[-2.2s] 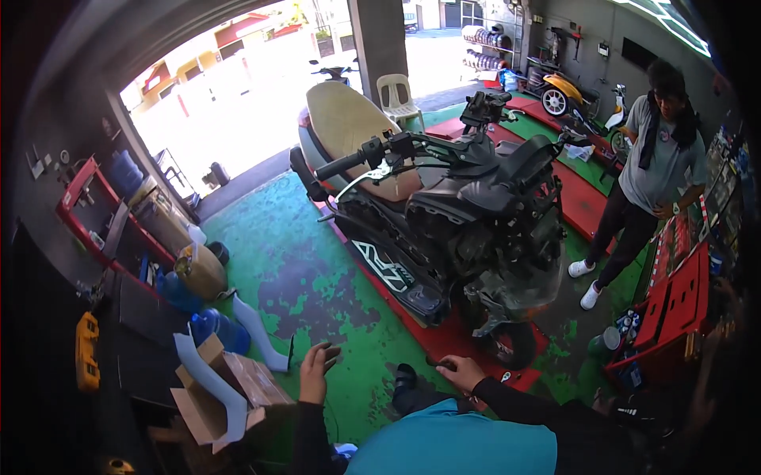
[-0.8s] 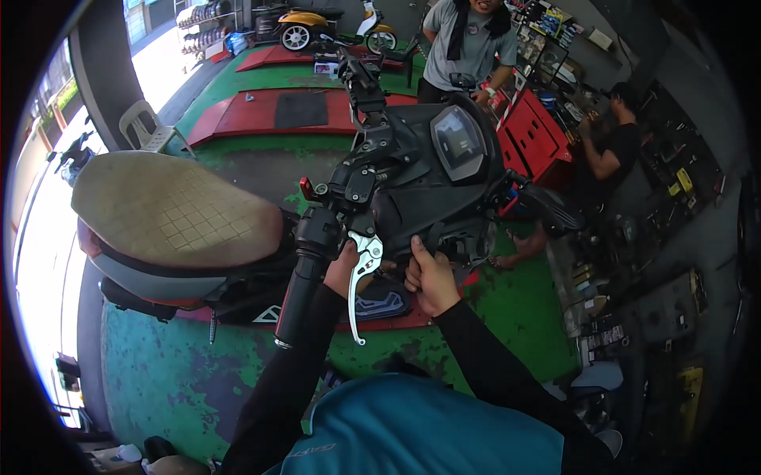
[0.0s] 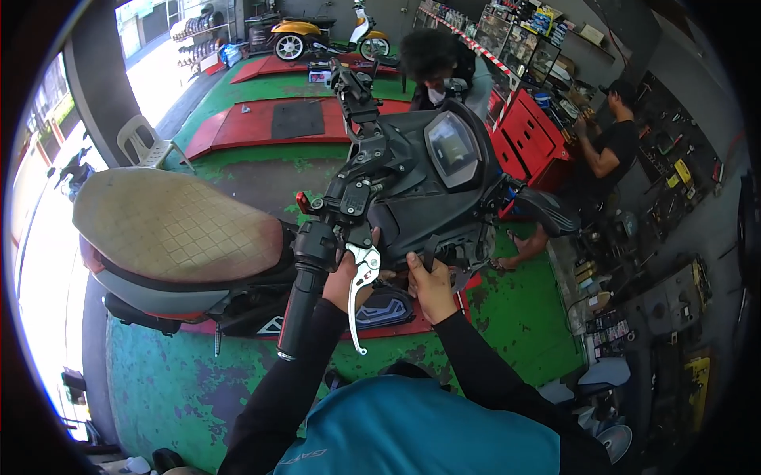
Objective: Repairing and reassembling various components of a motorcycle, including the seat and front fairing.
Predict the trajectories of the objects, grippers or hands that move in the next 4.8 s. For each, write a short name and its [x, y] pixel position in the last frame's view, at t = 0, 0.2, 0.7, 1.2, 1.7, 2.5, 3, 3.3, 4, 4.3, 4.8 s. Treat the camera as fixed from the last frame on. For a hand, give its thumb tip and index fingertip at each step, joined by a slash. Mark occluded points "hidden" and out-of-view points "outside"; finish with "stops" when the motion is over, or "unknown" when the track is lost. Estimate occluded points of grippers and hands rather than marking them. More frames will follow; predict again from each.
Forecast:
black plastic pry tool: [427, 256] [431, 252] [427, 270] [410, 290] [391, 288] [408, 276] [403, 277] [401, 271] [434, 287] [453, 245] [457, 238]
left hand: [383, 278]/[370, 232] [385, 275]/[373, 230] [387, 277]/[371, 239] [367, 279]/[356, 240] [360, 284]/[345, 246] [373, 279]/[364, 241] [381, 276]/[365, 240] [375, 277]/[366, 243] [364, 262]/[368, 253] [353, 273]/[357, 262] [355, 265]/[368, 251]
right hand: [415, 253]/[416, 276] [430, 247]/[425, 264] [418, 266]/[412, 276] [410, 296]/[403, 290] [394, 300]/[385, 289] [413, 286]/[410, 275] [405, 290]/[401, 283] [399, 289]/[398, 295] [435, 268]/[430, 284] [440, 237]/[440, 251] [449, 233]/[447, 250]

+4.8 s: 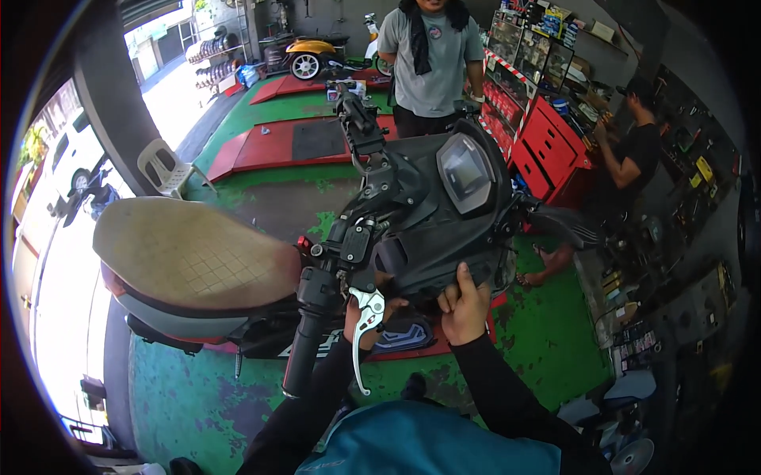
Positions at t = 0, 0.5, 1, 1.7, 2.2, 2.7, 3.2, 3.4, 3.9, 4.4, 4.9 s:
black plastic pry tool: [473, 275] [478, 287] hidden hidden hidden [459, 358] hidden hidden hidden [345, 273] [347, 266]
black scooter handlebar with silver lever: [377, 196] [377, 196] [377, 196] [377, 196] [377, 196] [339, 189] [381, 194] [387, 183] stops
left hand: [370, 301]/[384, 286] [385, 298]/[380, 271] [388, 274]/[392, 253] [379, 271]/[381, 246] [374, 319]/[379, 303] [345, 406]/[331, 383] [493, 400]/[524, 362] [538, 377]/[566, 322] [411, 378]/[438, 353] [350, 270]/[354, 280] [344, 254]/[354, 257]
right hand: [464, 270]/[463, 288] [470, 274]/[467, 285] [463, 266]/[456, 269] [462, 262]/[455, 261] [472, 273]/[469, 272] [468, 347]/[463, 350] [462, 347]/[457, 338] [448, 361]/[442, 347] [394, 352]/[388, 324] [339, 296]/[350, 269] [448, 324]/[458, 317]

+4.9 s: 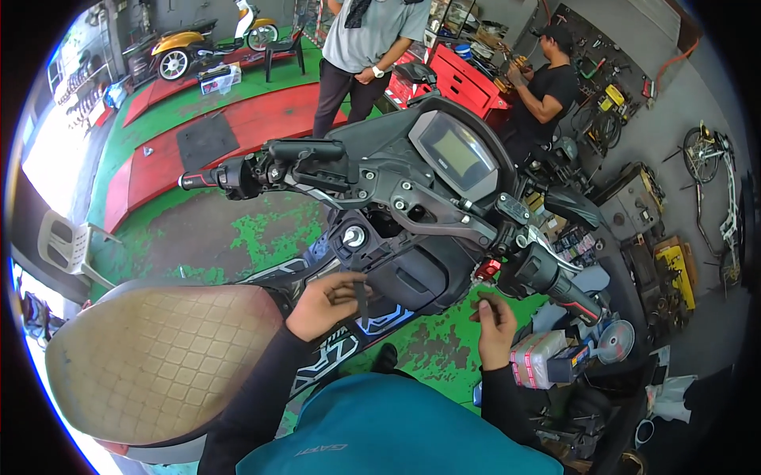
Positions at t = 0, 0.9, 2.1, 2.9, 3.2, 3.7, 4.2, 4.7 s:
black plastic pry tool: [361, 298] [360, 235] [357, 267] [373, 274] [356, 285] [386, 297] [421, 281] [398, 252]
left hand: [353, 286]/[363, 284] [374, 246]/[370, 254] [382, 270]/[374, 267] [390, 270]/[385, 264] [379, 278]/[373, 273] [388, 309]/[387, 296] [382, 256]/[388, 228] [382, 264]/[401, 237]
right hand: [477, 306]/[480, 295] [473, 290]/[472, 282] [455, 283]/[461, 273] [477, 279]/[477, 269] [486, 304]/[486, 291] [387, 312]/[392, 288] [420, 283]/[416, 271] [396, 263]/[397, 251]

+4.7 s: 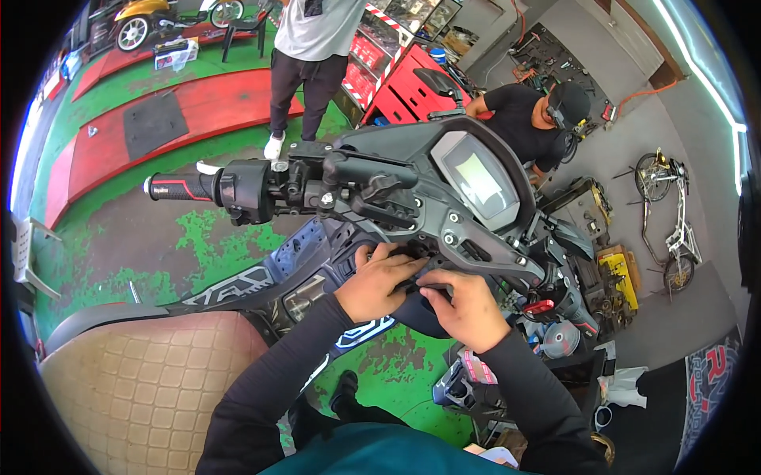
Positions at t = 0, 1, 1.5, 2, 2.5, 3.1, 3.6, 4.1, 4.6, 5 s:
black plastic pry tool: [430, 283] [436, 283] hidden hidden hidden hidden hidden [513, 350] [515, 341] [516, 334]
black scooter handlebar with silver lever: [434, 220] [434, 220] [434, 220] [434, 220] [434, 220] [434, 220] [434, 220] [434, 220] [449, 224] [501, 269]
left hand: [398, 290]/[420, 262] [421, 277]/[417, 265] [409, 259]/[397, 257] [403, 260]/[395, 256] [412, 267]/[411, 258] [408, 273]/[407, 261] [413, 274]/[410, 265] [540, 379]/[569, 362] [580, 342]/[589, 312] [551, 393]/[552, 377]
right hand: [429, 294]/[428, 281] [426, 323]/[422, 309] [498, 293]/[493, 293] [456, 286]/[457, 287] [451, 288]/[454, 286] [458, 278]/[457, 277] [460, 275]/[453, 274] [535, 344]/[515, 339] [532, 331]/[513, 330] [523, 326]/[504, 331]

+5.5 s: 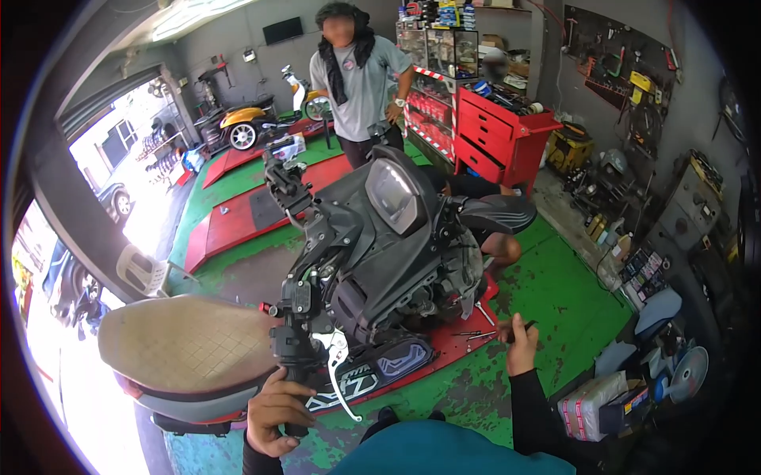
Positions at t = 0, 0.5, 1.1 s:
black scooter handlebar with silver lever: [317, 245] [337, 229] [376, 199]
left hand: [309, 445]/[308, 427] [314, 426]/[304, 403] [413, 292]/[384, 255]
right hand: [523, 314]/[503, 327] [453, 238]/[457, 215] [438, 246]/[430, 220]

